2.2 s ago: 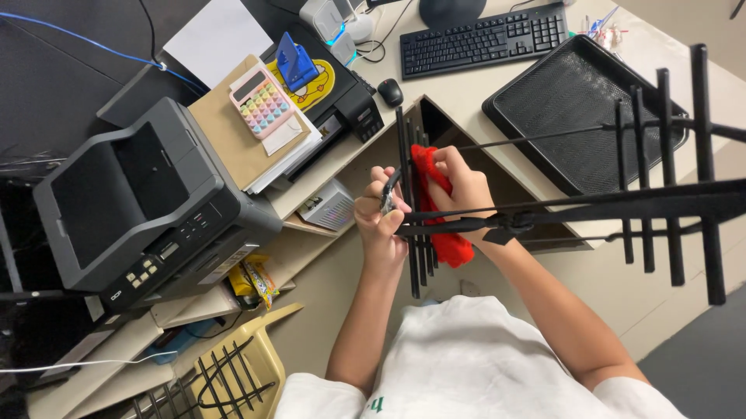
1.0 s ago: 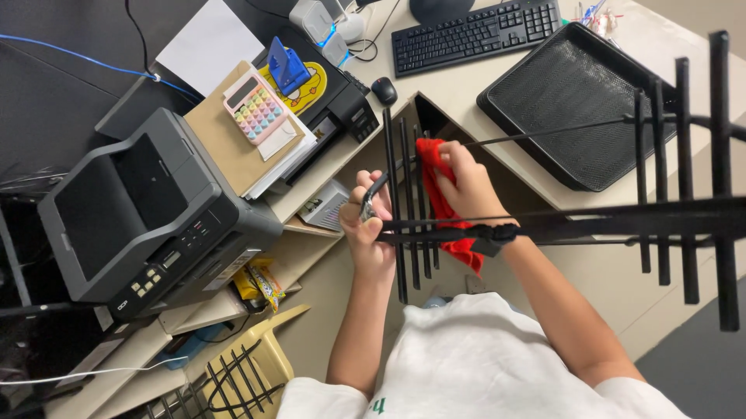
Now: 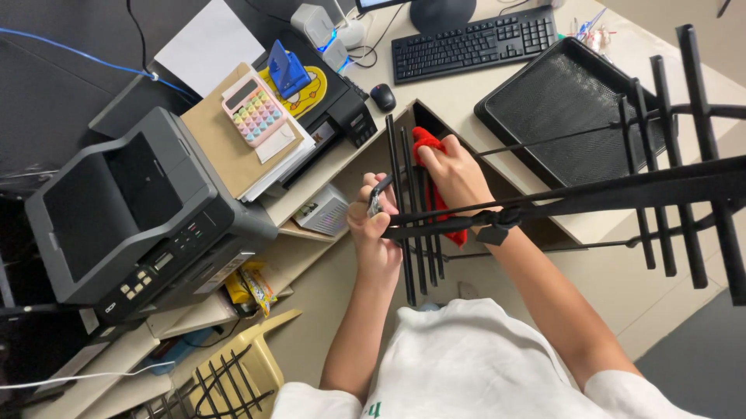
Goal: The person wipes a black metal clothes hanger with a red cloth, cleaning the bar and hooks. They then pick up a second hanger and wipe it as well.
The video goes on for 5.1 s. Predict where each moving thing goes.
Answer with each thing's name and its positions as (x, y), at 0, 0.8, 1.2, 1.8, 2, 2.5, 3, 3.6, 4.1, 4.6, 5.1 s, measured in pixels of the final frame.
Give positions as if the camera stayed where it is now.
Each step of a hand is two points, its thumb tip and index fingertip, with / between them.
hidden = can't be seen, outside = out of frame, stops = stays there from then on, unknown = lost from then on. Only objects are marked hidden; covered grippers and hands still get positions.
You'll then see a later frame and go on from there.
black metal rack with strap: (545, 192) (533, 156) (507, 113) (510, 131) (509, 117) (486, 99) (491, 90) (517, 122) (511, 136) (542, 174) (531, 164)
red cloth: (434, 180) (428, 199) (439, 208) (443, 211) (453, 221) (451, 219) (461, 241) (422, 215) (427, 227) (420, 157) (437, 168)
left hand: (386, 212)/(391, 217) (362, 186)/(367, 185) (327, 160)/(338, 154) (313, 163)/(323, 150) (309, 155)/(318, 133) (297, 149)/(312, 137) (302, 152)/(315, 145) (319, 176)/(328, 170) (301, 193)/(315, 184) (356, 210)/(363, 205) (332, 203)/(345, 199)
right hand: (432, 167)/(424, 149) (441, 200)/(424, 182) (429, 251)/(420, 235) (457, 238)/(448, 217) (446, 244)/(434, 233) (452, 265)/(441, 254) (461, 286)/(446, 273) (436, 207)/(425, 195) (444, 250)/(430, 236) (431, 175)/(420, 151) (444, 155)/(436, 119)

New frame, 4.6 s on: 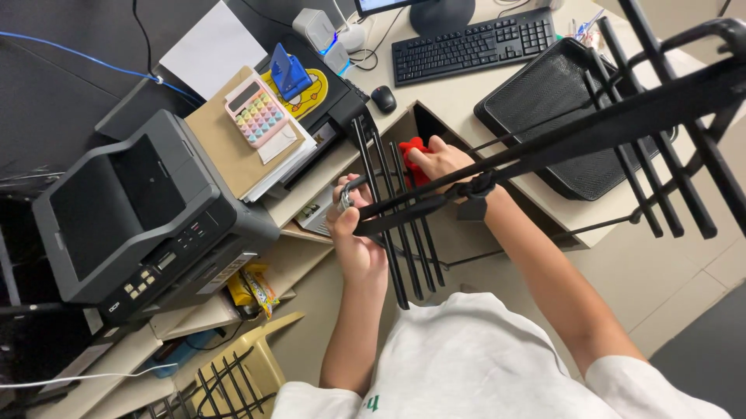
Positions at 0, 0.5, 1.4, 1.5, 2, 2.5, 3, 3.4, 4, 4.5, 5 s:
black metal rack with strap: (530, 165) (518, 153) (507, 140) (510, 142) (484, 144) (488, 135) (477, 139) (447, 109) (446, 104) (437, 105) (475, 98)
red cloth: (414, 159) (431, 170) (418, 158) (419, 157) (413, 194) (419, 193) (424, 193) (413, 185) (414, 193) (422, 200) (479, 227)
left hand: (351, 211)/(359, 207) (328, 206)/(341, 202) (337, 191)/(345, 171) (342, 197)/(354, 182) (328, 198)/(337, 190) (331, 191)/(340, 184) (342, 174)/(351, 174) (317, 164)/(325, 160) (302, 162)/(313, 159) (309, 157)/(315, 148) (347, 143)/(355, 143)
right hand: (425, 177)/(413, 154) (437, 157)/(427, 123) (420, 175)/(413, 162) (415, 176)/(408, 160) (418, 182)/(411, 169) (420, 202)/(400, 197) (396, 229)/(383, 216) (426, 209)/(406, 186) (435, 208)/(426, 197) (453, 211)/(447, 201) (525, 231)/(513, 218)

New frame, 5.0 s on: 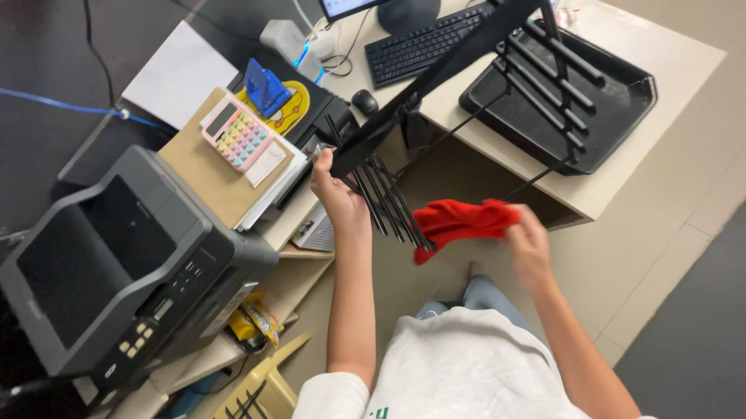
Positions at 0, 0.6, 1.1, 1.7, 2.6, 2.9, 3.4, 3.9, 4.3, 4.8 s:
black metal rack with strap: (449, 99) (661, 55) (701, 3) (674, 14) (641, 43) stops
red cloth: (464, 222) (692, 222) (655, 183) (651, 187) (621, 194) (515, 187) (415, 237) (350, 308) (361, 298) (348, 326)
left hand: (323, 153)/(330, 153) (485, 44)/(488, 55) outside outside (448, 104)/(459, 105) (459, 149)/(471, 142) (412, 249)/(402, 224) (329, 294)/(325, 293) (296, 299)/(303, 296) (272, 342)/(280, 329)
right hand: (509, 222)/(496, 210) outside/(720, 147) (710, 139)/(681, 139) (669, 152)/(655, 155) (587, 208)/(596, 204) (513, 187)/(508, 175) (413, 246)/(401, 236) (369, 278)/(359, 270) (374, 224)/(356, 250) (345, 257)/(337, 275)

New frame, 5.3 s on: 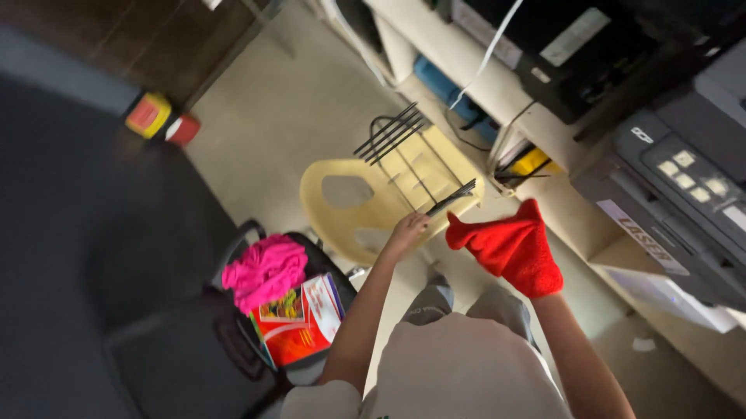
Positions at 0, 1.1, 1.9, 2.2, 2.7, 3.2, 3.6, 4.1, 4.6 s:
black metal rack without strap: (414, 163) (380, 219) (585, 207) outside outside outside outside outside outside
red cloth: (513, 248) (501, 251) (563, 208) (592, 257) (676, 280) (691, 314) outside (724, 366) outside
left hand: (425, 216)/(429, 218) (373, 205)/(381, 206) (504, 214)/(522, 193) (570, 213)/(585, 143) (635, 205)/(677, 144) (634, 214)/(630, 144) (636, 172)/(655, 106) (588, 153)/(607, 99) (591, 175)/(613, 119)
right hand: (516, 223)/(504, 224) (472, 259)/(466, 236) (509, 212)/(513, 188) (548, 232)/(568, 195) (626, 283)/(655, 251) (637, 294)/(651, 286) (722, 336)/(733, 303) (674, 339)/(686, 325) outside

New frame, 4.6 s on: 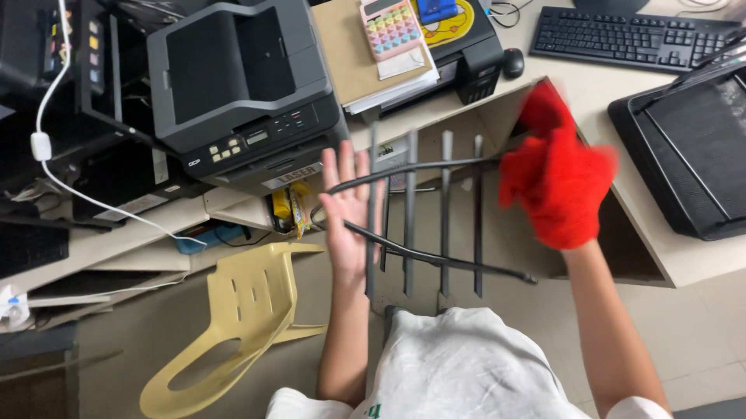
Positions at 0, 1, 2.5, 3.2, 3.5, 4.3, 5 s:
black metal rack without strap: (414, 215) (383, 247) (395, 254) (399, 245) (412, 244) stops
red cloth: (557, 175) (450, 225) (495, 235) (498, 222) (488, 203) (484, 203) (458, 189)
left hand: (314, 198)/(322, 151) (397, 220)/(384, 170) (335, 221)/(347, 180) (347, 213)/(367, 176) (367, 207)/(386, 169) (395, 204)/(409, 166) (374, 215)/(391, 161)
right hand: (520, 157)/(521, 131) (410, 232)/(401, 207) (482, 225)/(482, 209) (467, 253)/(458, 217) (444, 194)/(454, 185) (449, 189)/(448, 179) (431, 196)/(417, 155)

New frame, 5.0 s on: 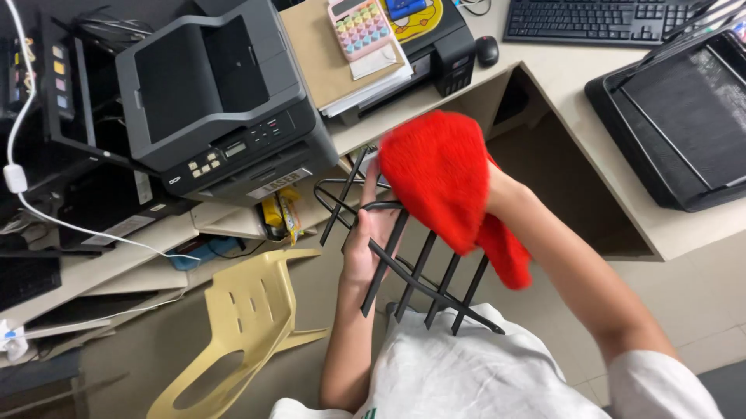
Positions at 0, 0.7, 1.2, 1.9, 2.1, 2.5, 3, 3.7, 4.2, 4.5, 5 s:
black metal rack without strap: (406, 244) (405, 244) (408, 241) (413, 226) (412, 221) (426, 219) (417, 223) (428, 222) (417, 213) (420, 207) (436, 195)
red cloth: (445, 184) (514, 208) (495, 196) (526, 145) (610, 174) (657, 180) (435, 212) (440, 205) (490, 200) (511, 191) (418, 233)
left hand: (361, 215)/(376, 160) (362, 214)/(379, 163) (364, 208)/(384, 156) (350, 175)/(372, 136) (336, 163)/(363, 126) (327, 164)/(363, 120) (333, 164)/(362, 122) (339, 180)/(361, 134) (325, 179)/(341, 131) (318, 177)/(329, 130) (348, 171)/(353, 129)
right hand: (419, 192)/(402, 152) (490, 264)/(466, 224) (462, 213)/(446, 182) (455, 205)/(443, 182) (482, 230)/(471, 207) (465, 224)/(457, 205) (404, 225)/(399, 210) (411, 226)/(399, 204) (463, 225)/(451, 195) (485, 215)/(477, 199) (408, 267)/(400, 224)

